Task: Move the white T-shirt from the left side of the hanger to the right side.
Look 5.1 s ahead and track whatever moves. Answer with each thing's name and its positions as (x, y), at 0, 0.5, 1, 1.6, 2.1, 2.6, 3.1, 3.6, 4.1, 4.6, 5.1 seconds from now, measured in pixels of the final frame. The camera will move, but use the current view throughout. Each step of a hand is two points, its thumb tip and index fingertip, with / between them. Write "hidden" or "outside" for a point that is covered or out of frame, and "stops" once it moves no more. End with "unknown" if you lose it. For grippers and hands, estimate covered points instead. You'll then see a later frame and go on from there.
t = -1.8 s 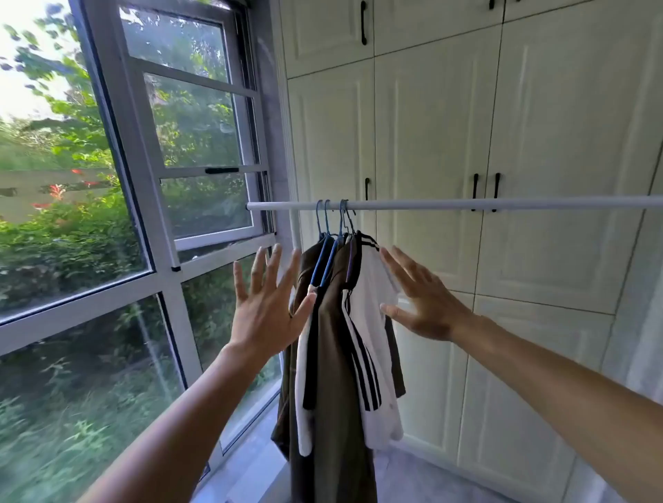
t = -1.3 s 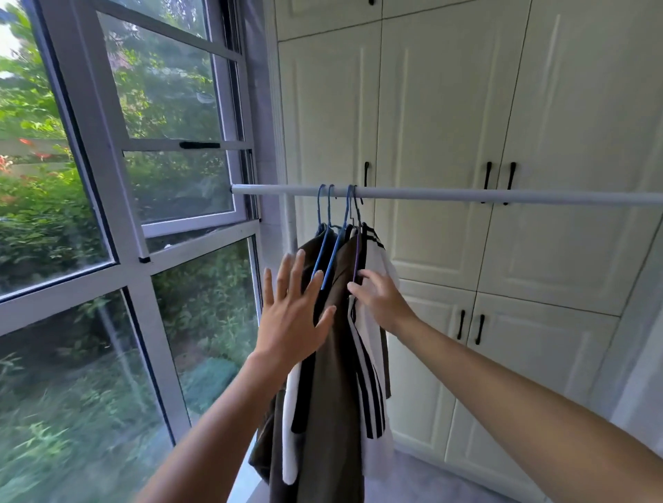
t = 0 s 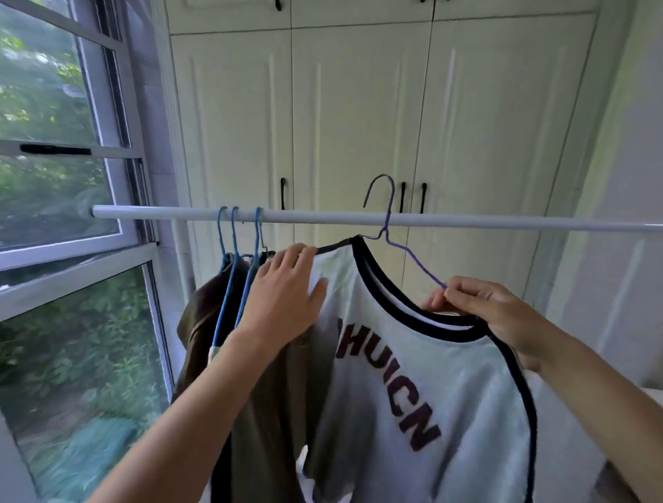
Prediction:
white T-shirt with red letters: (414, 394) (460, 422) (468, 428) (469, 427) (465, 429) (481, 420) (527, 411) (615, 393) (651, 379) (635, 386) (632, 391)
left hand: (324, 277)/(315, 250) (403, 278)/(396, 284) (432, 283)/(422, 288) (403, 294)/(397, 298) (435, 285)/(418, 299) (439, 277)/(432, 288) (490, 266)/(480, 280) (574, 247)/(550, 263) (604, 245)/(594, 252) (599, 260)/(593, 267) (587, 282)/(585, 263)
right hand: (445, 293)/(439, 311) (550, 326)/(529, 337) (543, 332)/(543, 354) (541, 310)/(558, 335) (538, 321)/(558, 342) (575, 328)/(596, 351) (643, 340)/outside outside outside outside outside

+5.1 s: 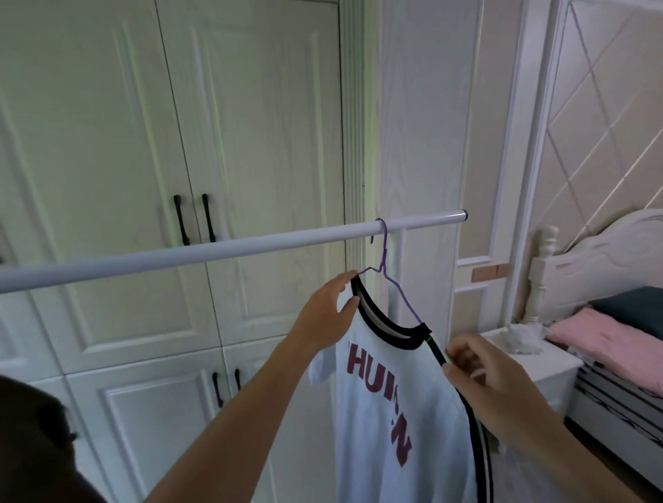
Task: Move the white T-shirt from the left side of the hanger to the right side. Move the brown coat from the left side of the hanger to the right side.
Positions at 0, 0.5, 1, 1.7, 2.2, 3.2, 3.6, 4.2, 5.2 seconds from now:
white T-shirt with red letters: (404, 410) (282, 447) stops
brown coat: (31, 451) (31, 451) (31, 451) outside outside (270, 490) (246, 485) (209, 484) (249, 455)
left hand: (354, 296)/(353, 271) (140, 411)/(161, 395) outside outside outside outside (45, 443)/outside (51, 452)/(22, 468) outside
right hand: (442, 366)/(446, 367) (288, 412)/(275, 410) outside outside outside outside (224, 462)/(277, 469) (83, 497)/outside (231, 395)/(238, 413)

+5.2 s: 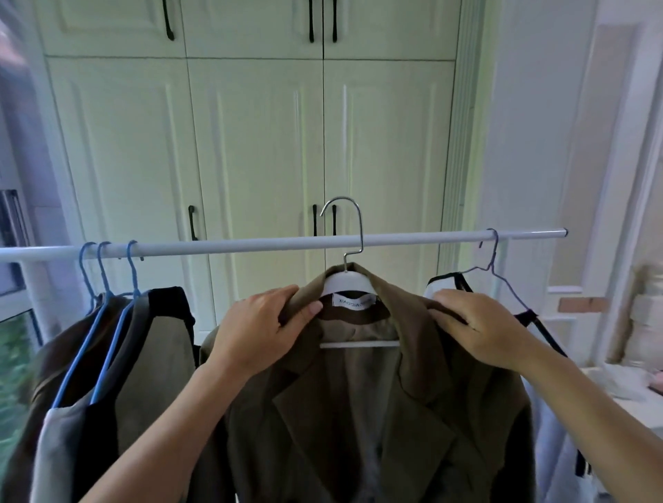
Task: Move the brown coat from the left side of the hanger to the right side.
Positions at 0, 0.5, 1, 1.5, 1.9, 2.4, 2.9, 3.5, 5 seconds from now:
brown coat: (363, 404) (370, 404) (377, 394) (394, 359) (440, 330) (494, 333) (510, 338) (511, 332) (499, 398)
left hand: (315, 300)/(300, 308) (284, 323)/(270, 329) (281, 312)/(264, 318) (306, 301)/(293, 309) (360, 280)/(351, 283) (415, 273)/(415, 273) (436, 287)/(437, 289) (433, 292)/(436, 280) (280, 363)/(292, 354)
right hand: (426, 311)/(427, 323) (439, 309)/(448, 319) (475, 300)/(477, 330) (477, 338)/(481, 340) (512, 326)/(516, 332) (544, 326)/(549, 333) (540, 338)/(551, 350) (529, 343)/(544, 354) (354, 374)/(345, 365)

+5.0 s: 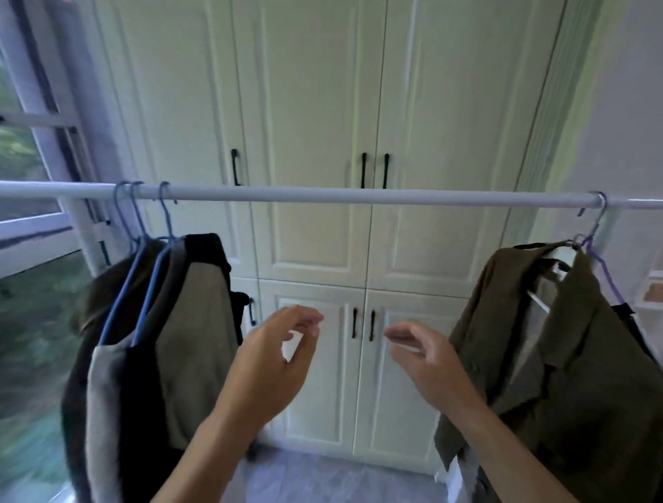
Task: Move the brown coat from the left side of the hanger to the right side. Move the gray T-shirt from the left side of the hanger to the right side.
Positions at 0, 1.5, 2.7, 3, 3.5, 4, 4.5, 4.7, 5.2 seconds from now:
gray T-shirt with black sleeves: (186, 358) (186, 390) (326, 409) (334, 409) (335, 405) (342, 404) (359, 405) (360, 405) (397, 402)
left hand: (311, 330)/(324, 322) (110, 353)/(98, 333) (274, 258)/(267, 275) (274, 265)/(264, 281) (290, 275)/(281, 290) (266, 281)/(257, 294) (246, 290)/(240, 309) (290, 268)/(293, 278) (370, 263)/(360, 266)
right hand: (392, 349)/(384, 338) (222, 296)/(218, 318) (454, 307)/(438, 313) (453, 303)/(439, 312) (419, 295)/(418, 315) (449, 290)/(448, 305) (477, 285)/(474, 305) (477, 289)/(473, 307) (507, 291)/(500, 307)

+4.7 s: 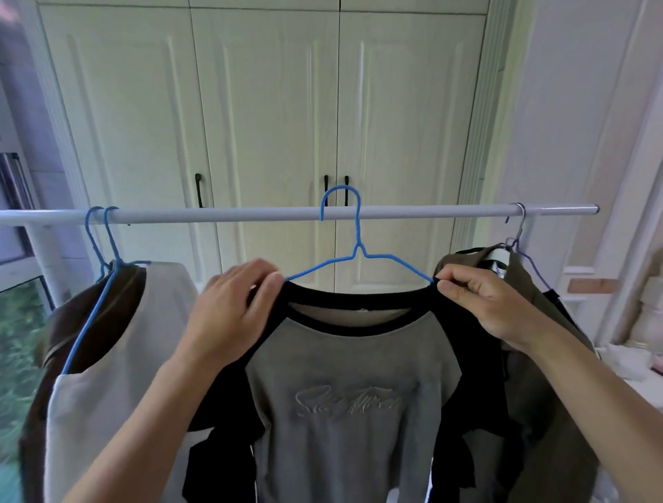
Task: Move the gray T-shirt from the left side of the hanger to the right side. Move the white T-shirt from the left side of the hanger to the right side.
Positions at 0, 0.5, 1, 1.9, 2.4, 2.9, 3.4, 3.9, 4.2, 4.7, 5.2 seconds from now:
gray T-shirt with black sleeves: (347, 394) (414, 370) (461, 354) (551, 285) (567, 276) (569, 294) (516, 350) stops
white T-shirt with bear print: (119, 379) (119, 379) (119, 379) (119, 379) (119, 379) (119, 379) (119, 379) (119, 379) (119, 379) (119, 379) outside
left hand: (277, 276)/(278, 285) (347, 268)/(336, 273) (357, 271)/(347, 282) (442, 241)/(444, 243) (466, 236)/(469, 236) (476, 252)/(478, 254) (443, 281)/(445, 266) (311, 350)/(325, 338) (198, 387)/(214, 382) outside/(2, 418) outside/(20, 410)
right hand: (436, 283)/(434, 298) (459, 284)/(455, 297) (494, 282)/(489, 294) (566, 293)/(592, 321) (558, 287)/(580, 310) (550, 296)/(568, 315) (541, 295)/(538, 272) (395, 340)/(386, 334) (293, 376)/(284, 373) (120, 378)/(112, 374) (86, 356)/(106, 381)

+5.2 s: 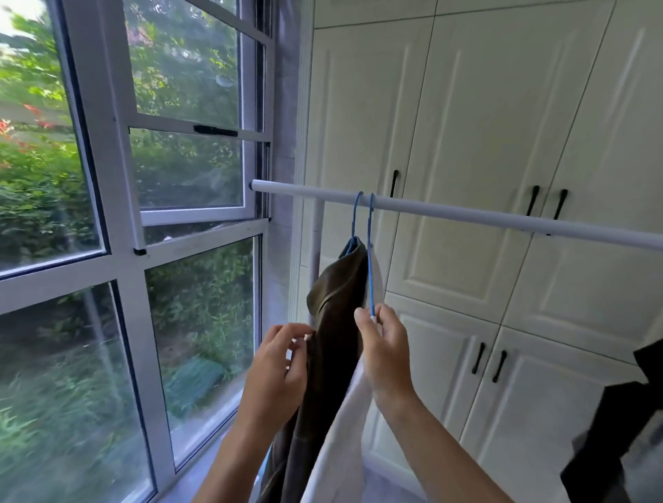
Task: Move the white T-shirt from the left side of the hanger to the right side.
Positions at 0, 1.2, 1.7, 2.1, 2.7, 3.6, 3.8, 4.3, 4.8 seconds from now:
white T-shirt with bear print: (347, 415) (553, 461) (558, 476) (565, 467) (571, 467) (573, 464) (579, 460) (651, 474) outside
left hand: (298, 341)/(315, 335) (488, 314)/(475, 320) (504, 316)/(497, 324) (531, 322)/(514, 328) (547, 326)/(529, 333) (519, 324)/(502, 330) (517, 318)/(499, 327) (573, 312)/(551, 313) (627, 298)/(624, 309)
right hand: (358, 310)/(372, 335) outside outside outside outside outside outside outside outside

